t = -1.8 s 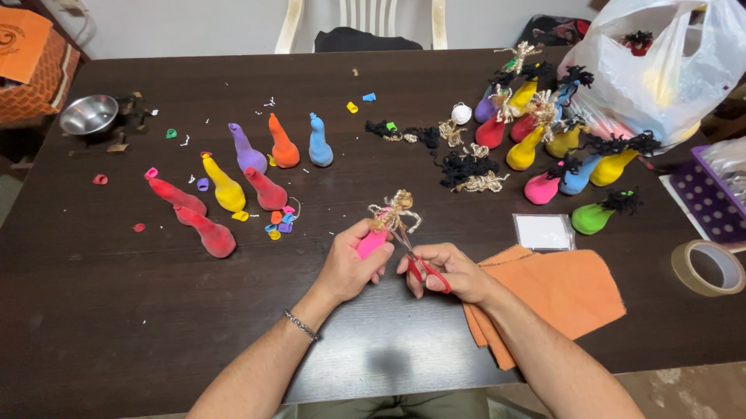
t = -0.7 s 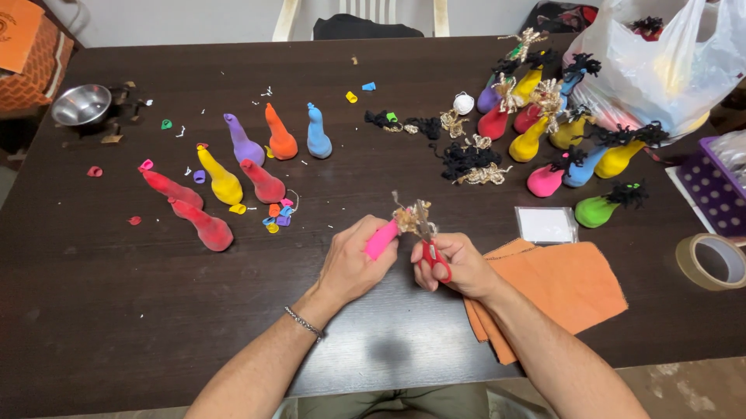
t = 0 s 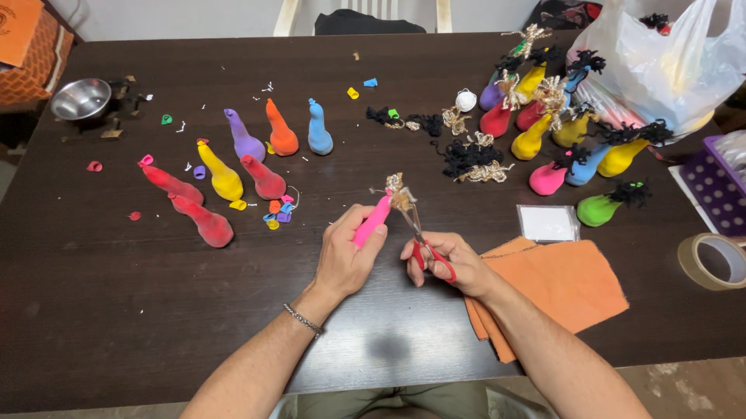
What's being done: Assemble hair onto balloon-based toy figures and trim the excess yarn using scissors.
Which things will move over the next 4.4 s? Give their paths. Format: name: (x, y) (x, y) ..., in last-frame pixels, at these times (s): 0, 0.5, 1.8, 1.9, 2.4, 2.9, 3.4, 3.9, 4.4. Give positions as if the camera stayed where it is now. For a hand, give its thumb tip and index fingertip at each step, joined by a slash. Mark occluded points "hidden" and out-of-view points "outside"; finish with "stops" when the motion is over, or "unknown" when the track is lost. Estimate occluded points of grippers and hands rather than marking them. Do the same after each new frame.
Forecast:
pink balloon figure with tan yarn hair: (374, 220) (380, 229) (368, 222) (373, 224) (385, 237) (398, 233) (401, 232) (415, 251) (461, 86)
red-handled scissors: (422, 244) (424, 246) (428, 252) (432, 249) (442, 225) (422, 232) (431, 227) (440, 225) (477, 199)
left hand: (383, 225)/(384, 219) (389, 234)/(390, 226) (384, 225)/(381, 211) (389, 229)/(386, 215) (388, 229)/(388, 218) (396, 233)/(360, 178) (378, 219)/(371, 190) (406, 262)/(419, 247) (452, 88)/(457, 74)
right hand: (434, 266)/(402, 255) (437, 269)/(405, 259) (449, 273)/(406, 265) (453, 272)/(407, 260) (418, 248)/(422, 205) (403, 259)/(407, 225) (410, 249)/(414, 216) (424, 258)/(418, 226) (463, 209)/(462, 190)

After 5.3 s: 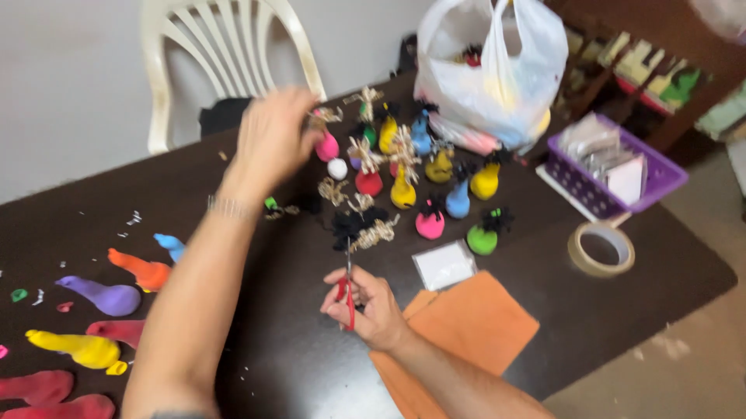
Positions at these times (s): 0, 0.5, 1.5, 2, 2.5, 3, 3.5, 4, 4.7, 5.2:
red-handled scissors: (347, 286) (301, 378) outside outside outside outside stops
red balloon figure: (72, 410) (72, 410) (72, 410) (72, 410) (72, 410) (55, 418) outside outside outside outside
left hand: (316, 133)/(316, 103) (308, 380)/(301, 343) outside outside outside (89, 413)/(62, 417) outside outside outside outside
right hand: (327, 307)/(330, 283) (308, 391)/(304, 380) unknown

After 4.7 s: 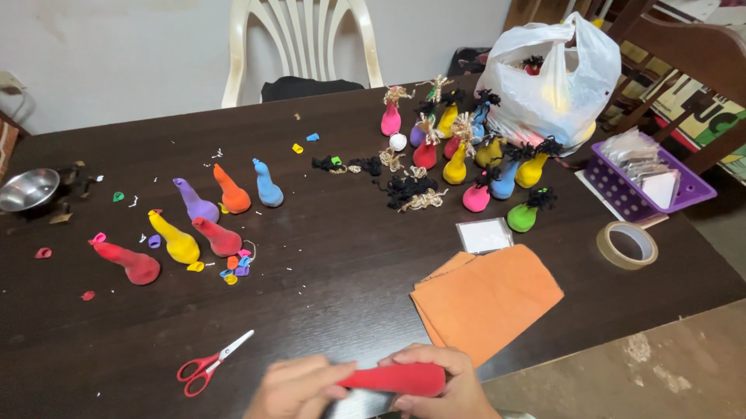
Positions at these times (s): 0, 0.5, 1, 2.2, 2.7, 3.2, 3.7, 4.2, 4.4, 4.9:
red balloon figure: (400, 379) (343, 356) (292, 387) (337, 242) (320, 260) stops
black yarn bundle: (324, 164) (324, 164) hidden (384, 225) (359, 256) (353, 256) (352, 259) (328, 204) (342, 218) (338, 219)
left hand: (335, 380)/(352, 365) (345, 347)/(357, 342) (321, 378)/(338, 384) (356, 255)/(345, 235) (352, 262)/(353, 252) (348, 271)/(334, 266) (331, 268)/(340, 272) (317, 211)/(322, 217) (329, 241)/(335, 240) (334, 247)/(336, 245)
right hand: (394, 402)/(393, 362) (356, 399)/(365, 308) (314, 199)/(319, 178) (389, 226)/(389, 219) (361, 262)/(358, 257) (364, 265)/(363, 261) (364, 263)/(359, 259) (357, 207)/(352, 202) (365, 241)/(362, 232) (355, 233)/(351, 238)

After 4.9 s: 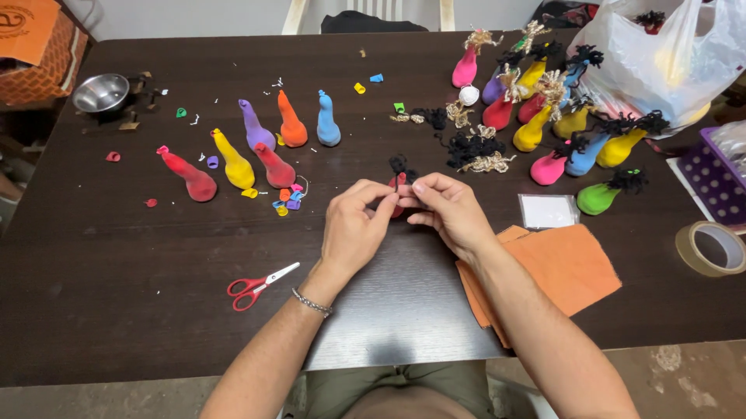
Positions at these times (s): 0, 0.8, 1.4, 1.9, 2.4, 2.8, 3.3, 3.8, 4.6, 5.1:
left hand: (394, 195)/(396, 194) (389, 208)/(386, 206) (391, 192)/(393, 197) (390, 195)/(397, 190) (398, 196)/(408, 190) (392, 199)/(393, 184) (401, 197)/(401, 199) (410, 196)/(401, 200) (398, 205)/(401, 201) (401, 191)/(392, 200)
right hand: (415, 185)/(410, 190) (402, 197)/(396, 196) (399, 202)/(393, 194) (406, 196)/(403, 191) (398, 202)/(398, 202) (403, 197)/(402, 199) stops

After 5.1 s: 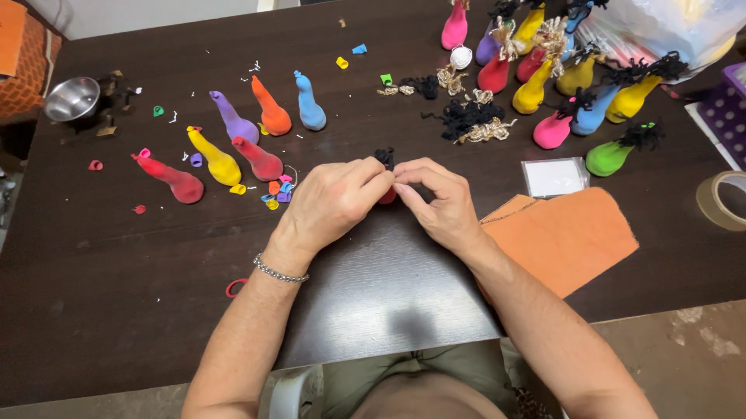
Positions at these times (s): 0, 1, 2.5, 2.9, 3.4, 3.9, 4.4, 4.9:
left hand: (386, 176)/(379, 186) (378, 176)/(379, 181) (368, 171)/(366, 180) (356, 162)/(355, 173) (350, 159)/(351, 170) (343, 156)/(346, 166) (338, 153)/(341, 162) (376, 198)/(375, 204)
right hand: (396, 183)/(394, 185) (398, 181)/(394, 182) (389, 177)/(389, 178) (397, 168)/(397, 172) (405, 162)/(406, 169) (408, 160)/(412, 169) (408, 160)/(413, 171) (395, 187)/(394, 191)

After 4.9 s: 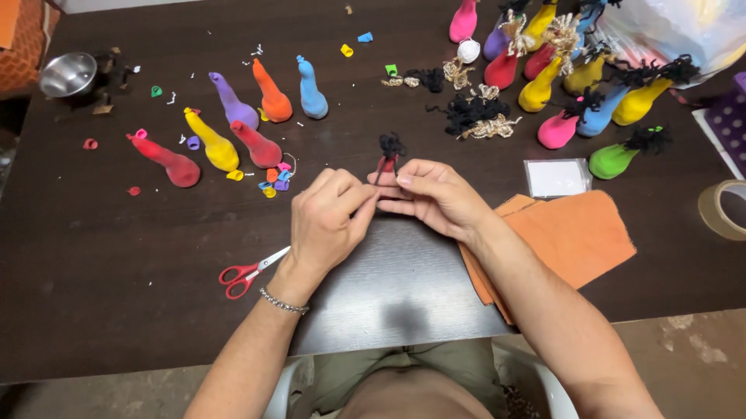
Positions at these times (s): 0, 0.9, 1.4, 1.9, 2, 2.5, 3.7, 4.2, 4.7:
left hand: (376, 189)/(375, 195) (377, 172)/(384, 167) (390, 166)/(403, 166) (396, 169)/(392, 168) (395, 169)/(394, 169) (396, 165)/(401, 169) (405, 166)/(398, 174) (411, 170)/(404, 172) (401, 174)/(390, 175)
right hand: (396, 178)/(396, 183) (398, 174)/(399, 163) (397, 178)/(394, 176) (398, 178)/(398, 179) (398, 178)/(399, 180) (406, 173)/(408, 179) (403, 176)/(405, 181) (405, 171)/(408, 174) (401, 175)/(402, 177)

